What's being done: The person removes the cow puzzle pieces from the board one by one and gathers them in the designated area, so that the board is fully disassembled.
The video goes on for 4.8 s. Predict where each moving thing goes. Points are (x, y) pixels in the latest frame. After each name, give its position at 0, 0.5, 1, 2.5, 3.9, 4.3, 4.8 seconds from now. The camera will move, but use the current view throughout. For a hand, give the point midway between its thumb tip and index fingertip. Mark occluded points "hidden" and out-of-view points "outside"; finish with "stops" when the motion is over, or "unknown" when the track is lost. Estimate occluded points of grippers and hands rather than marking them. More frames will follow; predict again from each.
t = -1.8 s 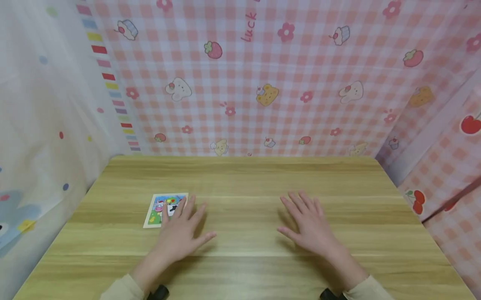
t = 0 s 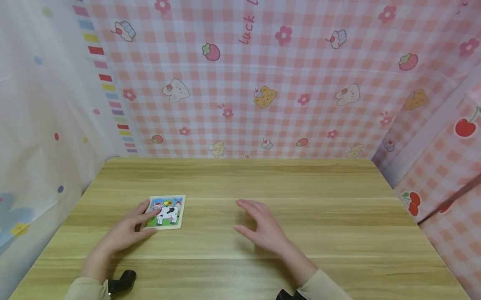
wooden cow puzzle board: (164, 212) (179, 213) (200, 214) (253, 217) stops
blue and pink corner puzzle piece: (157, 203) (171, 204) (191, 205) (242, 207) stops
puzzle piece with colorful trees: (168, 203) (181, 203) (201, 204) (252, 207) hidden hidden hidden
corner puzzle piece with windmill: (178, 203) (191, 203) (211, 204) hidden hidden hidden hidden
left hand: (162, 217) (176, 218) (195, 218) (247, 222) (243, 226) stops
right hand: (236, 211) (234, 203) (237, 199) (250, 197) (241, 204) stops

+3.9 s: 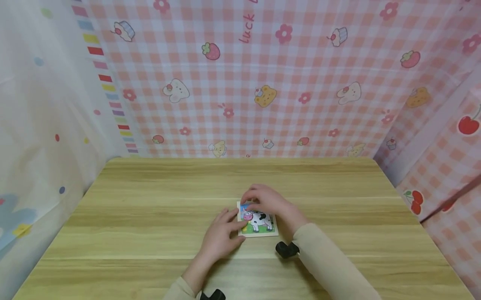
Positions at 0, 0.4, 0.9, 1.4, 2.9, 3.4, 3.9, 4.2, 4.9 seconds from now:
blue and pink corner puzzle piece: (245, 208) (245, 208) (245, 208) (246, 207) (247, 206) (253, 206) (281, 202) (297, 203) (311, 201)
right hand: (242, 204) (242, 205) (243, 205) (244, 206) (245, 202) (252, 200) (279, 197) (294, 197) (305, 195)

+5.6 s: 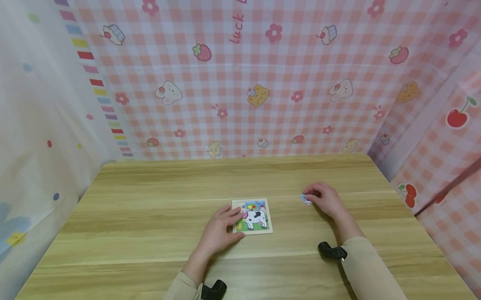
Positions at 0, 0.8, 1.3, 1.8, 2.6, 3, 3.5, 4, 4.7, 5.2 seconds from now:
puzzle piece with colorful trees: (251, 206) (251, 206) (251, 206) (251, 206) (249, 205) (248, 205) (249, 204) (249, 204) (261, 202) (288, 204)
right hand: (301, 192) (294, 187) (268, 191) (251, 196) (243, 204) (243, 204) (244, 205) (245, 201) (259, 198) (283, 200)

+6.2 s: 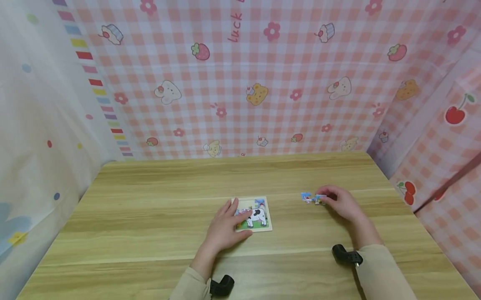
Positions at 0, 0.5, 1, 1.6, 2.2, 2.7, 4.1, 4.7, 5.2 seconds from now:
right hand: (313, 193) (313, 190) (313, 190) (313, 191) (315, 186) (290, 190) (254, 203) stops

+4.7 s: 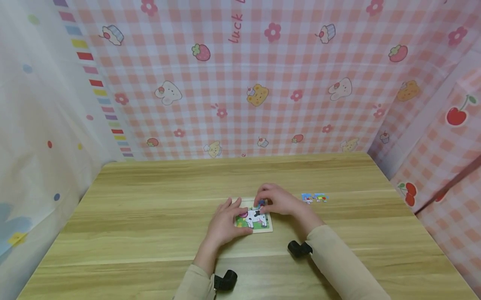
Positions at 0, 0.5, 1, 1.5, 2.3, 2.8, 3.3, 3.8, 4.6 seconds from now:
corner puzzle piece with windmill: (261, 204) (261, 204) (260, 203) (260, 202) (286, 201) (307, 200) (328, 198) (335, 199) (334, 198)
right hand: (255, 206) (255, 206) (254, 202) (257, 199) (281, 195) (302, 194) (320, 191) (327, 191) (326, 191)

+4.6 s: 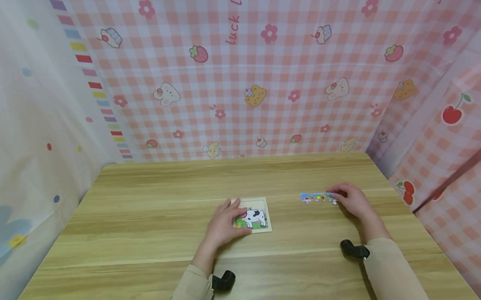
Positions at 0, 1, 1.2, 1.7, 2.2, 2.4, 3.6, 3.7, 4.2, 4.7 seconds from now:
right hand: (325, 190) (326, 185) (321, 185) (284, 193) (254, 203) (247, 206) (238, 211) stops

